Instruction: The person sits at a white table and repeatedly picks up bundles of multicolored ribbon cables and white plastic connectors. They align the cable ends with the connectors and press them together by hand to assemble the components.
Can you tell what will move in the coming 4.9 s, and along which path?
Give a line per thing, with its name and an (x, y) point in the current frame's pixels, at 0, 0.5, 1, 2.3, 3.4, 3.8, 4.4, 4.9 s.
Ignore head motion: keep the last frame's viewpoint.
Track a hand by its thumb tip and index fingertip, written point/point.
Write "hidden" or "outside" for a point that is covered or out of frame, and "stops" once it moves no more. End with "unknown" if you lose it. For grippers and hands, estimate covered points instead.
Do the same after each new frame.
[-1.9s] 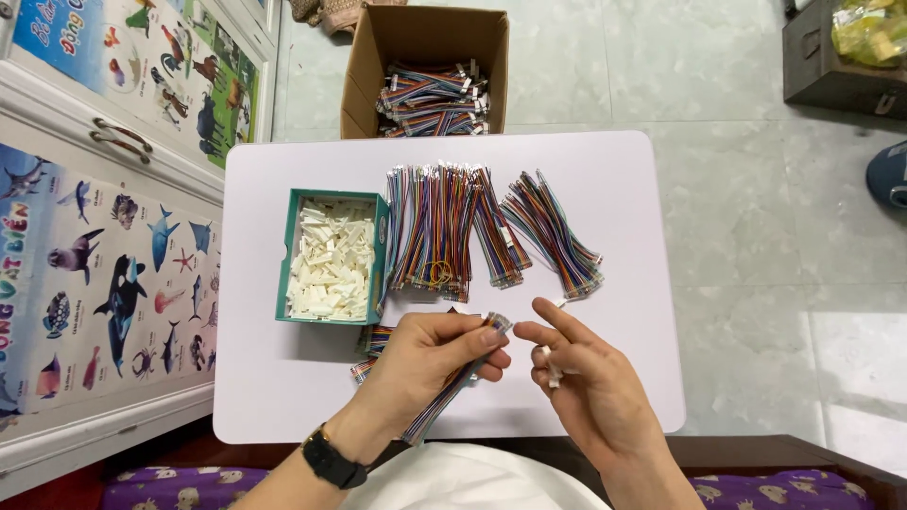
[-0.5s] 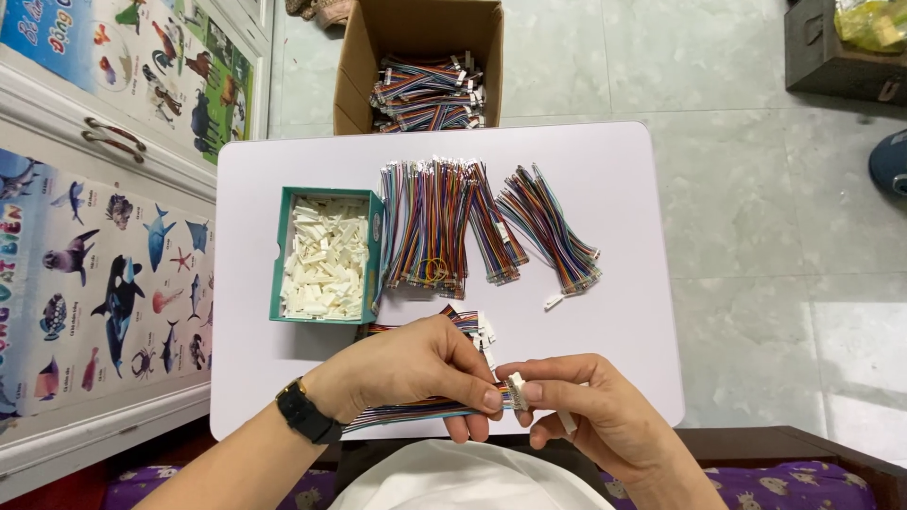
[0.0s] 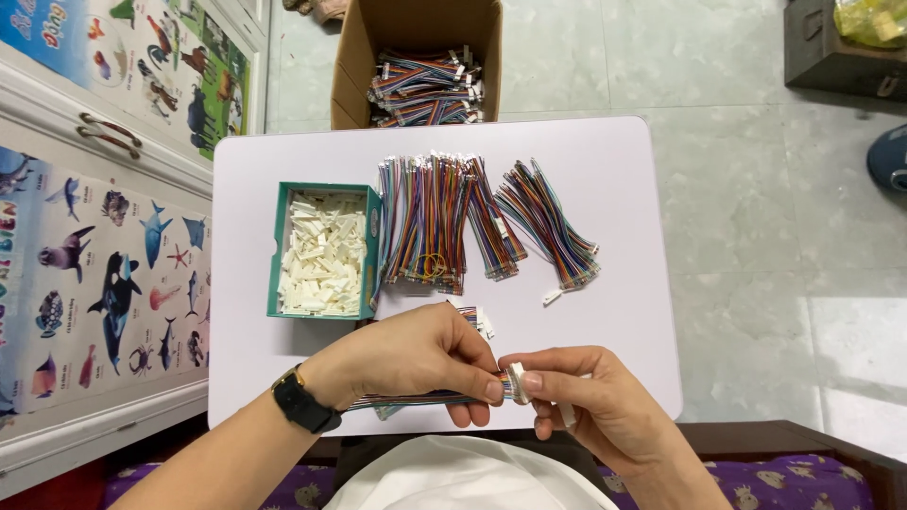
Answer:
multicolored ribbon cable: (425, 395) (429, 399) (428, 397) (417, 362) hidden hidden hidden hidden
white plastic connector: (517, 382) (514, 381) (516, 368) (500, 356) hidden hidden hidden hidden
multicolored ribbon cable: hidden hidden hidden hidden (525, 263) (498, 265) (485, 271) (477, 312)
left hand: (495, 397)/(490, 409) (494, 401)/(488, 409) (495, 385)/(502, 401) (483, 362)/(475, 370) (530, 324)/(546, 317) (526, 332)/(541, 325) (520, 332)/(533, 326) (452, 232)/(477, 234)
right hand: (528, 379)/(505, 368) (523, 383)/(508, 370) (521, 379)/(511, 363) (506, 359)/(496, 350) (539, 329)/(524, 342) (529, 338)/(526, 353) (518, 345)/(511, 352) (500, 392)/(491, 396)

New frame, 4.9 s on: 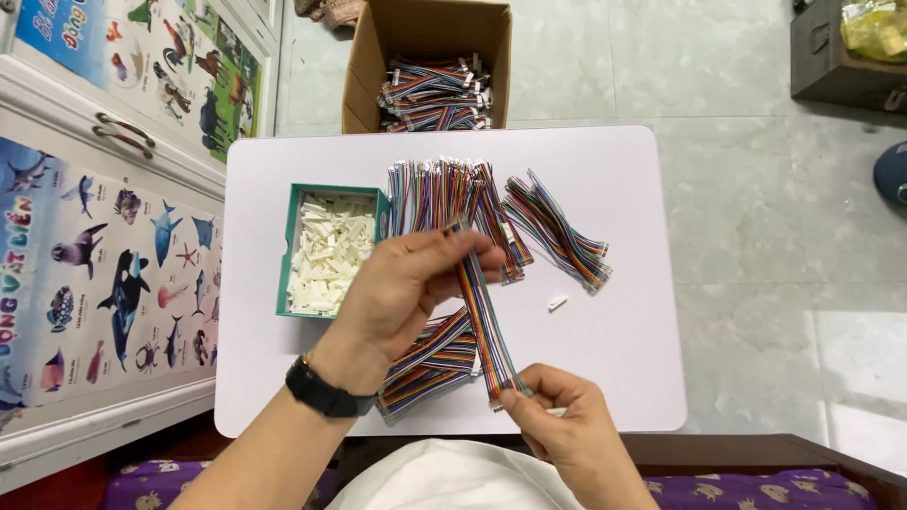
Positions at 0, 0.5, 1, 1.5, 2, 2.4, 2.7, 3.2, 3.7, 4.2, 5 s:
multicolored ribbon cable: (482, 319) (483, 401) (479, 408) (462, 404) (466, 380) (448, 398) (442, 397) (432, 399) (430, 396) (436, 392) (433, 365)
white plastic connector: hidden hidden hidden hidden (557, 353) (522, 342) (509, 363) (526, 381) (518, 378) (513, 378) (513, 354)
left hand: (459, 240)/(483, 243) (534, 364)/(529, 379) (527, 366)/(536, 368) (518, 362)/(520, 368) (508, 346)/(519, 348) (498, 366)/(512, 366) (504, 391)/(513, 397) (496, 401)/(500, 411) (493, 393)/(495, 405) (503, 396)/(495, 410) (495, 365)/(484, 383)
right hand: (503, 399)/(494, 403) (537, 327)/(521, 334) (546, 320)/(523, 342) (540, 327)/(505, 340) (553, 316)/(513, 297) (532, 356)/(509, 344) (525, 382)/(507, 367) (542, 383)/(515, 364) (531, 380)/(512, 364) (518, 389)/(507, 378) (518, 360)/(510, 349)

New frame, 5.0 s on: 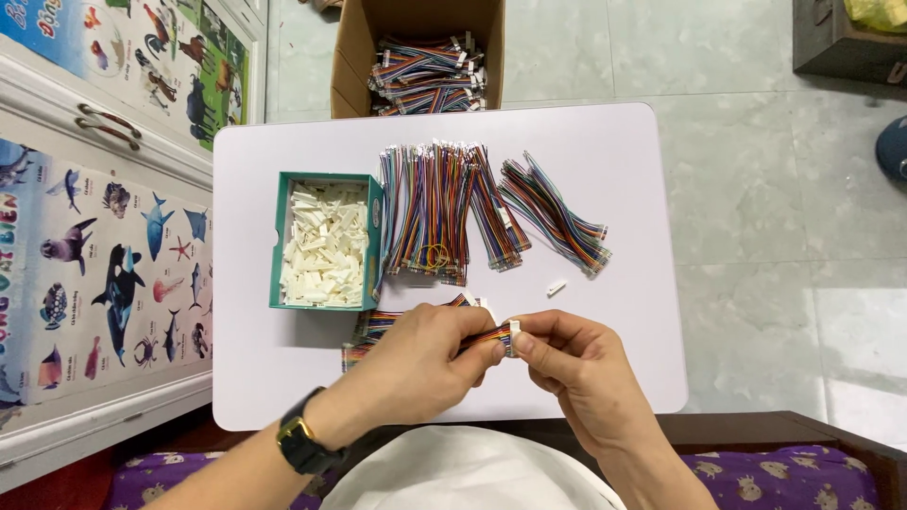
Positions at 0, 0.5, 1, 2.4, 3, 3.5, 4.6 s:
white plastic connector: (513, 337) (482, 333) hidden hidden hidden hidden hidden
multicolored ribbon cable: hidden hidden (525, 239) (495, 311) (499, 388) (483, 383) (450, 390)
left hand: (495, 348)/(484, 367) (465, 338)/(470, 299) (534, 319)/(547, 316) (496, 242)/(518, 238) (539, 348)/(551, 349) (528, 347)/(528, 364) (498, 372)/(509, 382)
right hand: (518, 343)/(510, 333) (585, 263)/(631, 235) (550, 311)/(543, 307) (500, 406)/(485, 414) (556, 294)/(536, 324) (533, 309)/(516, 307) (534, 344)/(519, 334)

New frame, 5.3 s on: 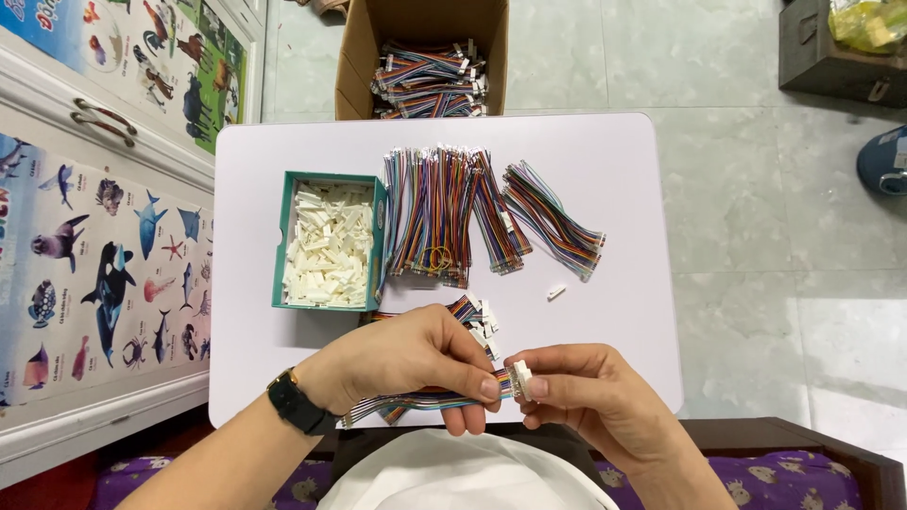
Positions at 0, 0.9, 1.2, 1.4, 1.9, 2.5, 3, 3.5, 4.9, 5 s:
multicolored ribbon cable: (429, 399) (426, 391) (427, 385) (426, 384) (423, 378) (434, 378) (434, 375) (437, 370) hidden hidden
white plastic connector: (522, 380) (512, 374) (513, 371) (513, 375) (511, 369) (511, 363) (509, 370) (510, 364) hidden hidden
left hand: (491, 395)/(493, 409) (490, 389)/(486, 404) (491, 391)/(486, 403) (490, 394)/(484, 403) (488, 388)/(482, 399) (490, 381)/(485, 392) (490, 385)/(480, 399) (488, 372)/(484, 401) (432, 383)/(421, 294) (419, 356)/(420, 321)
right hand: (534, 388)/(509, 366) (527, 377)/(511, 365) (524, 378)/(512, 366) (526, 376)/(509, 367) (521, 377)/(508, 365) (519, 370)/(507, 358) (520, 371)/(507, 363) (514, 376)/(505, 364) (545, 330)/(534, 324) (544, 336)/(536, 329)

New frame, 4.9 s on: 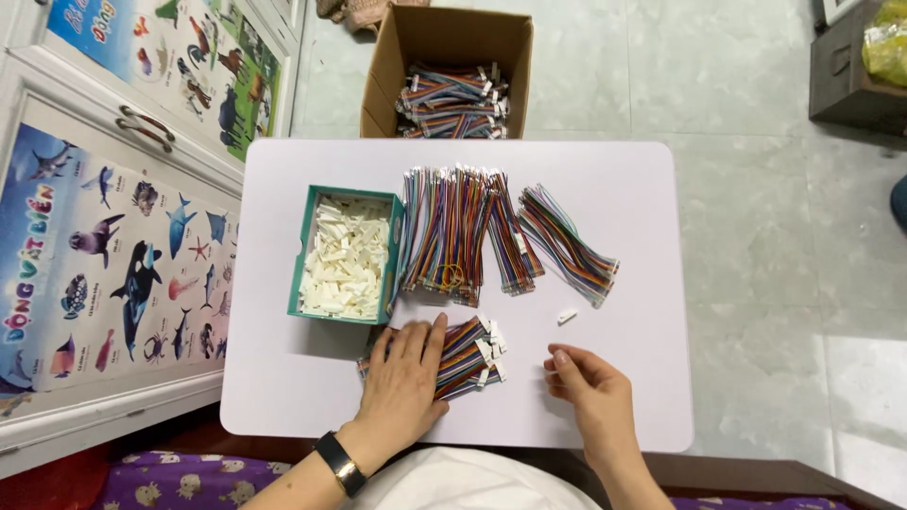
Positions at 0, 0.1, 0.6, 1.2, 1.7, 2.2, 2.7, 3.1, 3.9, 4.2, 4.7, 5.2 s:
bunch of ribbon cables with white connectors: (442, 358) (440, 359) (463, 291) (456, 86) stops
small bundle of ribbon cables: (568, 246) (568, 246) (568, 246) (554, 237) (531, 227) (522, 245) (524, 227) stops
yellow rubber bands: (451, 275) (451, 275) (451, 275) (451, 275) (426, 236) (400, 195) (343, 174) stops
handful of white plastic connectors: hidden hidden hidden hidden hidden hidden hidden hidden (443, 239) (530, 313) (505, 333) (517, 339)
multicolored ribbon cable: hidden hidden hidden hidden hidden hidden hidden hidden hidden hidden (477, 246) (491, 259)
left hand: (443, 403)/(438, 315) (432, 375)/(435, 341) (446, 328)/(448, 300) (457, 191)/(442, 166) (495, 301)/(486, 269) (410, 200)/(418, 195) (330, 175)/(332, 179) (300, 250)/(308, 237) (322, 244)/(322, 232) (486, 318)/(447, 273) (482, 281)/(485, 275) (478, 268)/(484, 286)
right hand: (559, 359)/(548, 352) (558, 365)/(549, 357) (602, 315)/(630, 276) (569, 280)/(586, 257) (524, 291)/(520, 270) (532, 305)/(534, 291) (380, 278)/(368, 253) (321, 266)/(322, 237) (438, 207)/(427, 215) (534, 292)/(520, 280) (496, 271)/(482, 313) (494, 300)/(477, 317)

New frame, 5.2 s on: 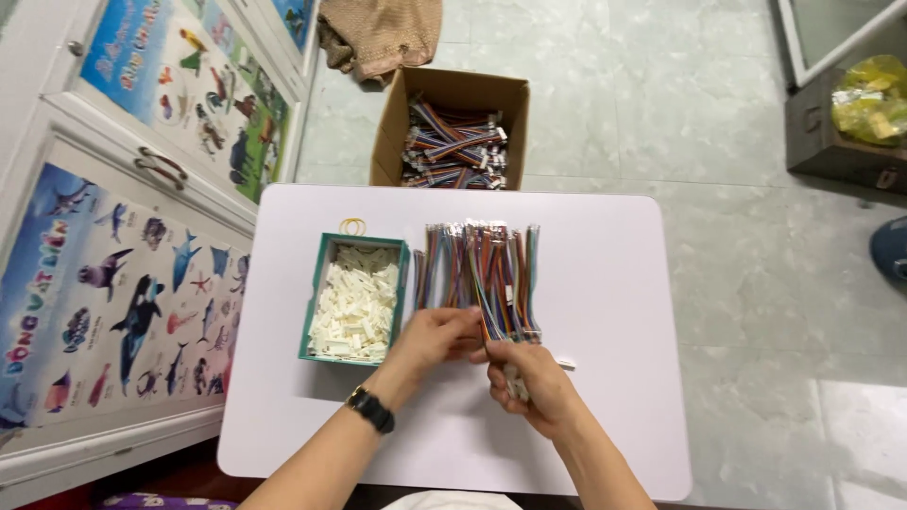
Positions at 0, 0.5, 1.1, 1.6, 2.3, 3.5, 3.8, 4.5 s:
handful of white plastic connectors: (516, 384) (540, 406) hidden hidden (576, 381) (565, 392) (553, 389) (549, 413)
multicolored ribbon cable: (489, 305) (500, 319) (513, 323) (490, 340) (486, 409) (471, 405) (455, 404) (451, 420)
left hand: (477, 313)/(482, 330) (493, 362)/(504, 366) (526, 367)/(533, 370) (480, 275)/(495, 277) (534, 363)/(535, 370) (516, 354)/(526, 363) (497, 363)/(511, 361) (506, 394)/(512, 402)
right hand: (493, 345)/(477, 361) (506, 366)/(507, 376) (531, 376)/(533, 387) (511, 407)/(511, 420) (545, 324)/(533, 340) (554, 324)/(522, 346) (558, 356)/(513, 333) (524, 380)/(506, 363)

